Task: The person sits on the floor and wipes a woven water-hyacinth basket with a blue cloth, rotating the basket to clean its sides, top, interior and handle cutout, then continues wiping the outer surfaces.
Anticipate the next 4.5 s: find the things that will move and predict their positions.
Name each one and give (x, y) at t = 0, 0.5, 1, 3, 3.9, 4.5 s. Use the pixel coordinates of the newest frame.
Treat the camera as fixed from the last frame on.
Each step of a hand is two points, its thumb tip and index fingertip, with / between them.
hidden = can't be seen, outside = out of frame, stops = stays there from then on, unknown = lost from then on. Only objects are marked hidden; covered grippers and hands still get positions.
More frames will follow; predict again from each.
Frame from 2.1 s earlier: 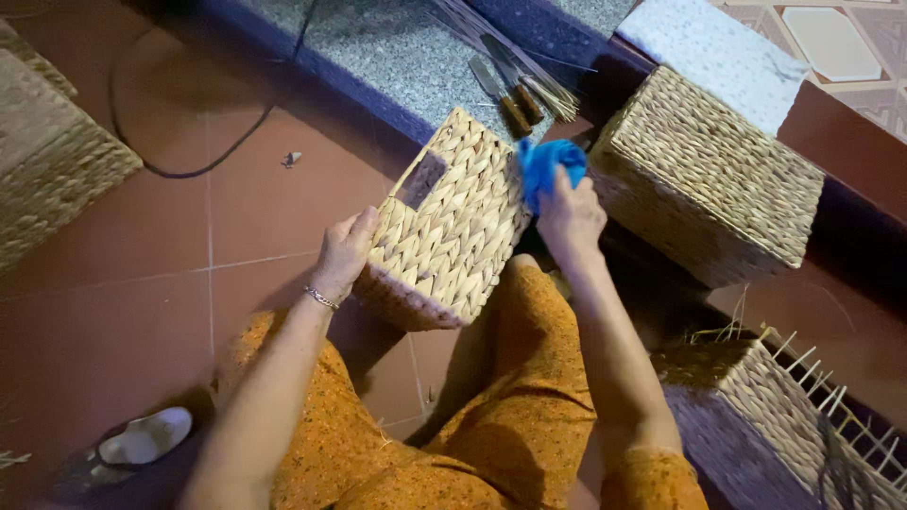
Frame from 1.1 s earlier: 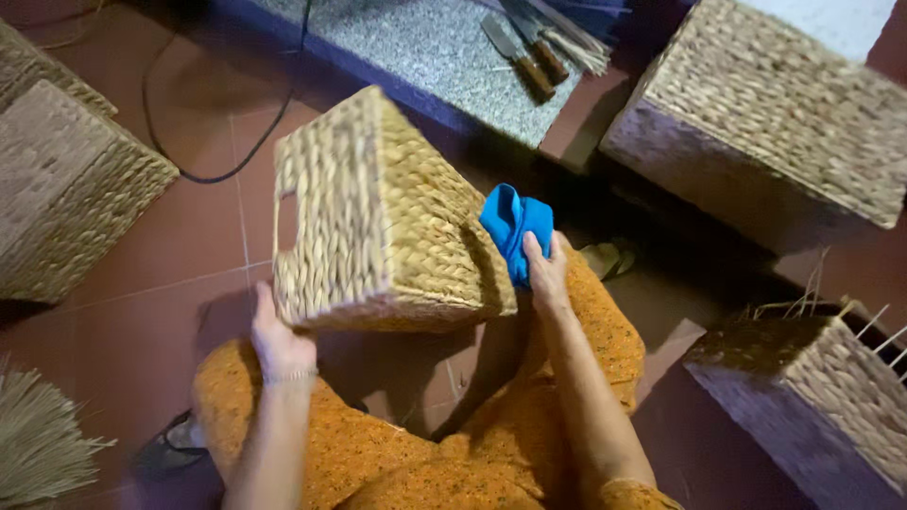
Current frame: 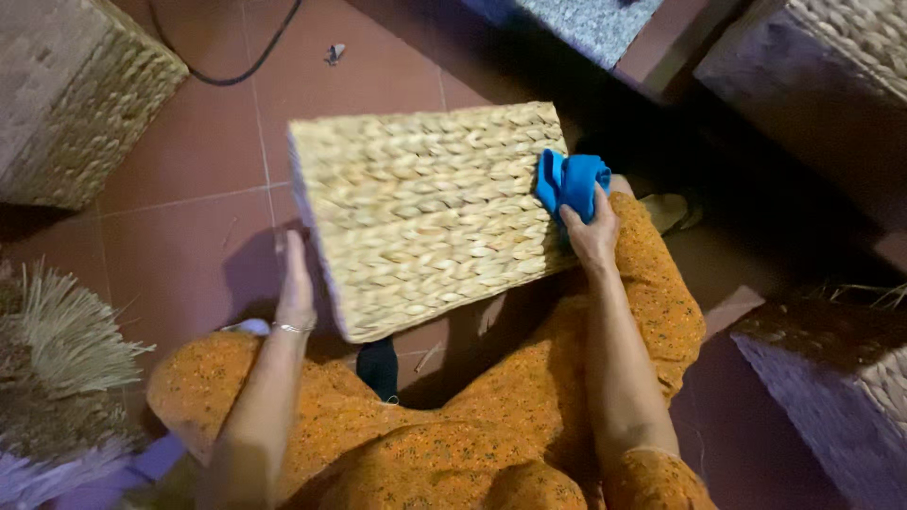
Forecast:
blue cloth: (571, 184) (423, 228) (561, 174) (371, 305) (589, 196) (603, 195)
left hand: (292, 234)/(319, 219) (312, 233)/(335, 219) (300, 234)/(333, 218) (296, 239)/(336, 219) (316, 241)/(308, 215) (324, 268)/(297, 223)
right hand: (561, 202)/(586, 174) (425, 271)/(433, 240) (548, 199)/(563, 178) (414, 329)/(400, 319) (600, 193)/(617, 169) (610, 200)/(630, 185)

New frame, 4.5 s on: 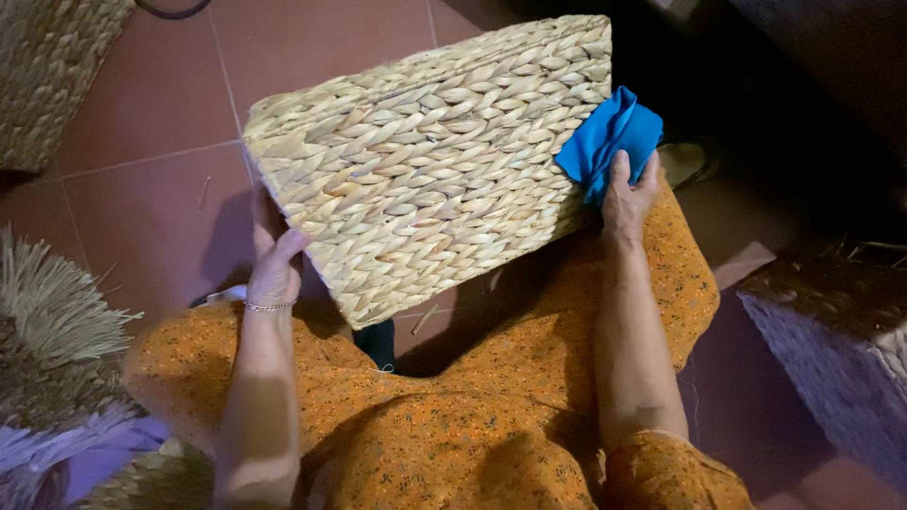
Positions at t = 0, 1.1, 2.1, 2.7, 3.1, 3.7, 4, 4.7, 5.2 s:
woven water-hyacinth basket with handle cutout: (432, 166) (420, 165) (440, 169) (455, 138) (476, 149) (489, 132) (499, 123) stops
blue cloth: (611, 142) (573, 71) (571, 29) (665, 77) (572, 83) (687, 12) (405, 160) (609, 17) (537, 37)
left hand: (305, 231)/(272, 180) (277, 194)/(319, 170) (288, 170)/(337, 148) (302, 176)/(334, 162) (334, 187)/(349, 169) (374, 134)/(343, 112) (331, 118)/(337, 104) stops
right hand: (619, 147)/(642, 130) (554, 101)/(568, 70) (564, 20)/outside (676, 64)/(691, 38) (542, 135)/(561, 106) (654, 33)/outside (442, 189)/(425, 166) (575, 60)/(605, 14) (557, 76)/(553, 52)

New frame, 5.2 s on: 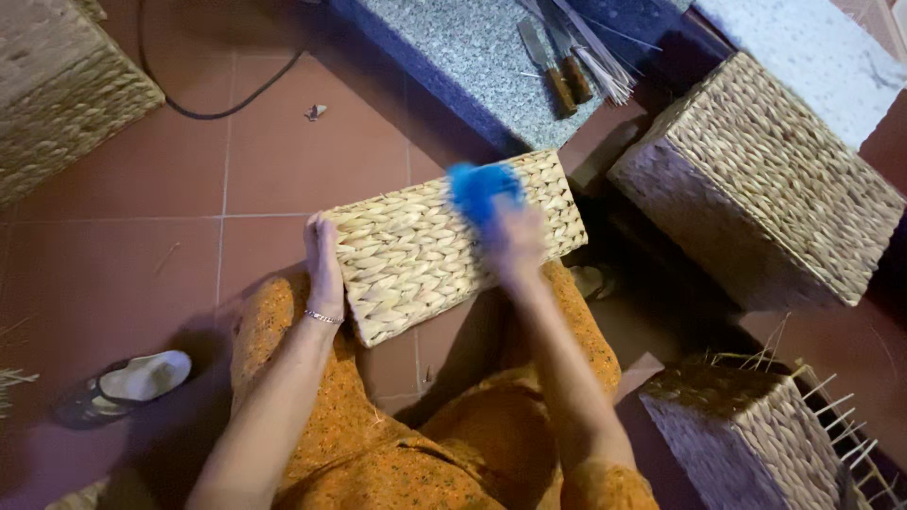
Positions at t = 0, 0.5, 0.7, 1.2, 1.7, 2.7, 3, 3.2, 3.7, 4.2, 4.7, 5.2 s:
blue cloth: (485, 193) (369, 274) (411, 265) (584, 212) (435, 273) (567, 227) (443, 277) (411, 295) (468, 272) (579, 231) (370, 267) (471, 211)
left hand: (325, 223)/(328, 209) (308, 215)/(324, 202) (315, 220)/(323, 206) (321, 218)/(327, 203) (318, 211)/(326, 197) (317, 214)/(325, 203) (316, 211)/(329, 199) (314, 215)/(325, 203) (327, 218)/(326, 206) (344, 230)/(334, 212) (326, 229)/(329, 218) (329, 232)/(330, 222)
right hand: (497, 219)/(495, 203) (411, 305)/(392, 285) (445, 286)/(435, 276) (553, 221)/(613, 212) (445, 310)/(446, 283) (543, 256)/(587, 214) (463, 304)/(457, 283) (446, 323)/(431, 300) (470, 298)/(465, 279) (567, 266)/(584, 224) (420, 286)/(400, 262) (474, 247)/(471, 217)

